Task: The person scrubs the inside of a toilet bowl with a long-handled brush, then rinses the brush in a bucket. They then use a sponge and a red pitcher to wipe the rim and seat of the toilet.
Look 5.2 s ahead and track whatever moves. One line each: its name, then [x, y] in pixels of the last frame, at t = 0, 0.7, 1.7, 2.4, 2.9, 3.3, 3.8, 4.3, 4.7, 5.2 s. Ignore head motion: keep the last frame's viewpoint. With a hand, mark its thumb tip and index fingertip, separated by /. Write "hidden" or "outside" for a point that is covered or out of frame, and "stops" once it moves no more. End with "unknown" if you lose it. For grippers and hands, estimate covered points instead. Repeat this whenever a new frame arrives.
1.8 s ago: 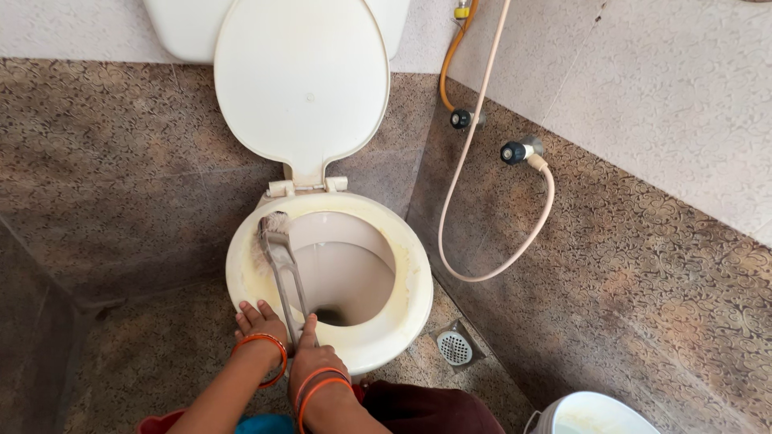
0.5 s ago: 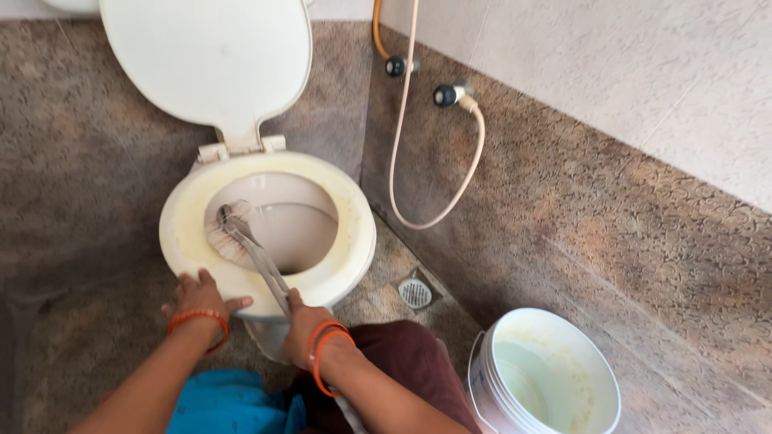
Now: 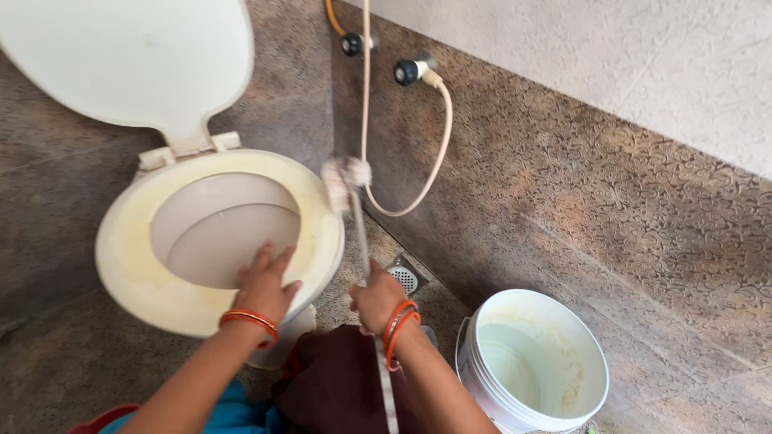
long-handled toilet brush: [368, 280] [407, 322] [417, 309] [561, 344] outside outside outside outside outside outside
green scrubbing sponge: hidden hidden outside outside outside outside outside [606, 427] [560, 420] [523, 429]
left hand: [299, 284]/[291, 246] [362, 316]/[379, 290] [408, 328]/[405, 321] [499, 362]/[496, 349] [605, 400]/[615, 376] outside outside outside/[540, 398] [492, 423]/[507, 382] [488, 420]/[494, 379]
right hand: [355, 290]/[375, 261] [394, 320]/[393, 333] [399, 311]/[388, 310] outside outside outside outside outside outside outside

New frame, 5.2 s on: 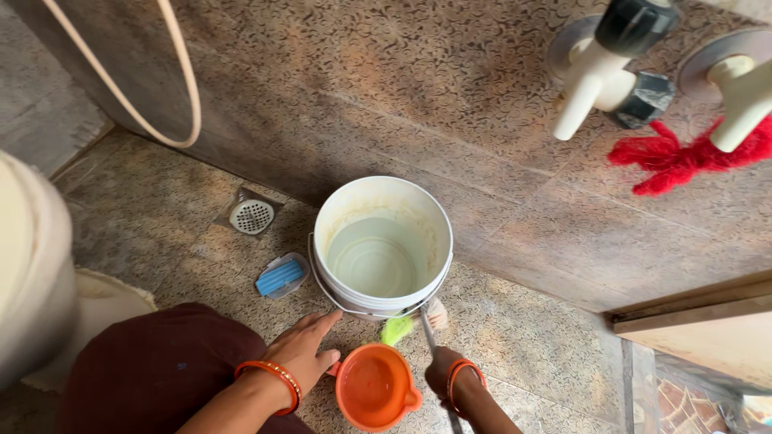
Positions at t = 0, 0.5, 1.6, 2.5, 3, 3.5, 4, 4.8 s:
long-handled toilet brush: [435, 356] [402, 366] [274, 283] [323, 199] [337, 216] [345, 217] stops
green scrubbing sponge: [398, 328] [353, 341] [281, 332] [281, 332] [281, 332] [281, 332] [281, 332] [285, 320]
left hand: [333, 354]/[334, 309] [325, 340]/[322, 303] [214, 285]/[207, 266] [264, 252]/[255, 242] [262, 254]/[251, 244] [261, 264]/[250, 248] [243, 252]/[234, 234] [232, 232]/[226, 219]
right hand: [440, 372]/[438, 368] [382, 362]/[386, 363] [256, 259]/[247, 275] [330, 190]/[314, 194] [345, 197]/[329, 207] [308, 259]/[311, 261] [285, 359]/[282, 342] [311, 352]/[312, 345]

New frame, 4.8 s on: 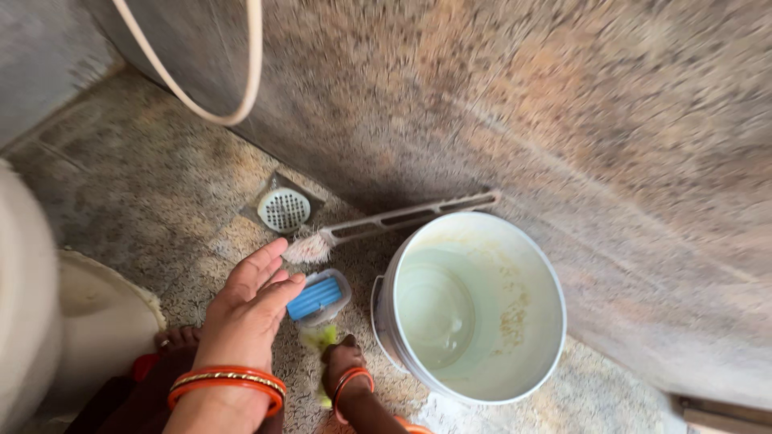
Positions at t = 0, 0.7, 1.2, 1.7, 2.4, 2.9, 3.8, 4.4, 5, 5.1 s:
green scrubbing sponge: [323, 352] hidden hidden hidden hidden hidden hidden hidden hidden outside
right hand: [344, 383]/[346, 373] [46, 301]/outside unknown

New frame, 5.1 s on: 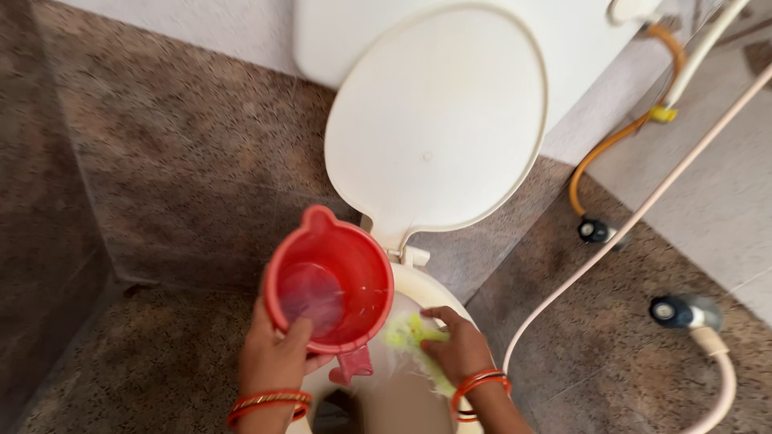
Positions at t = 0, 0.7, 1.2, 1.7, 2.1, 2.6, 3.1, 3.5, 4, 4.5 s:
green scrubbing sponge: [419, 342] [372, 277] [404, 288] [360, 271] [395, 289] [348, 279] [362, 279] [372, 280] [327, 276] [291, 324]
red plastic pitcher: [328, 287] [287, 303] [311, 303] [309, 312] [254, 295] [263, 288] [303, 281] [290, 281] [203, 267] [181, 296]
left hand: [309, 317]/[279, 283] [262, 334]/[243, 291] [286, 322]/[271, 273] [288, 330]/[278, 269] [245, 318]/[233, 279] [250, 320]/[227, 276] [281, 307]/[270, 289] [270, 307]/[262, 287] [191, 308]/[160, 278] [175, 339]/[111, 301]
right hand: [425, 342]/[430, 317] [364, 296]/[375, 275] [406, 322]/[401, 282] [341, 326]/[343, 291] [370, 317]/[389, 284] [335, 307]/[339, 279] [320, 321]/[335, 292] [379, 306]/[361, 278] [343, 319]/[319, 286] [299, 353]/[281, 331]

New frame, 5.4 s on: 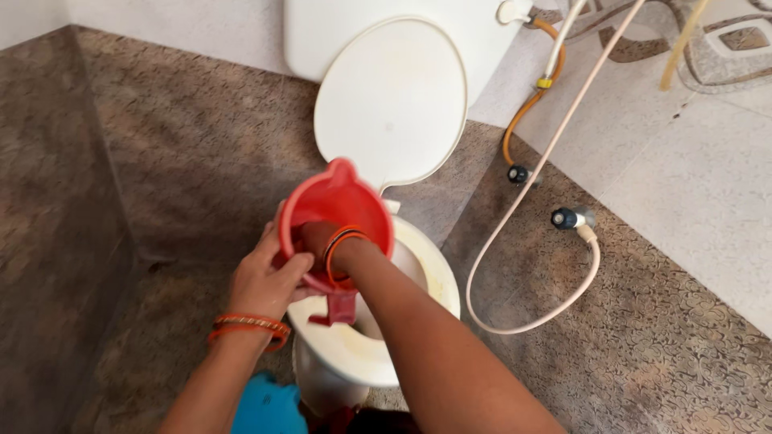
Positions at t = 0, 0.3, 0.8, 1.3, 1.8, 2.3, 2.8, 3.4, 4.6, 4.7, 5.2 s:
green scrubbing sponge: hidden hidden [340, 209] [374, 270] [311, 270] [308, 271] [328, 305] [378, 266] [327, 265] [320, 273] [355, 217]
red plastic pitcher: [335, 231] [350, 241] [327, 225] [294, 219] [273, 223] [260, 234] [277, 221] [278, 203] [274, 195] [273, 197] [273, 208]
left hand: [309, 255]/[293, 209] [322, 262]/[308, 206] [314, 242]/[281, 199] [282, 239]/[253, 203] [261, 246]/[231, 218] [248, 257]/[233, 241] [266, 245]/[243, 217] [272, 231]/[237, 199] [271, 219]/[248, 206] [270, 220]/[246, 206] [267, 227]/[245, 216]
right hand: [306, 252]/[300, 248] [313, 265]/[310, 260] [340, 220]/[342, 207] [370, 269]/[374, 260] [303, 296]/[305, 289] [285, 312]/[297, 300] [334, 326]/[323, 309] [363, 271]/[393, 261] [314, 277]/[334, 249] [313, 282]/[329, 256] [357, 223]/[352, 198]

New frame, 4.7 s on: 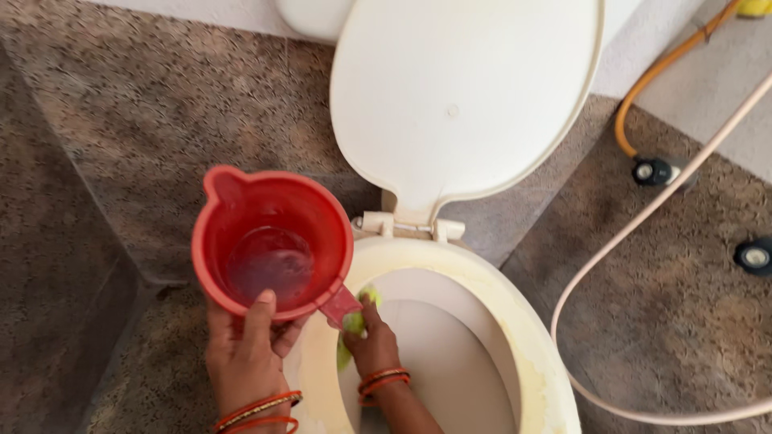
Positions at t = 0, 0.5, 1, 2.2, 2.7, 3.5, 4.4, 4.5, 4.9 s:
green scrubbing sponge: [357, 319] [406, 264] [261, 252] [327, 327] hidden hidden outside outside hidden
red plastic pitcher: [273, 245] [274, 261] [283, 260] [383, 343] outside outside outside outside outside
left hand: [265, 292]/[230, 262] [263, 300]/[232, 275] [273, 303]/[221, 272] [340, 415]/[293, 330] outside outside outside outside outside
right hand: [348, 334]/[368, 293] [411, 275]/[401, 231] [280, 272]/[266, 257] [332, 369]/[327, 352] outside outside outside outside outside

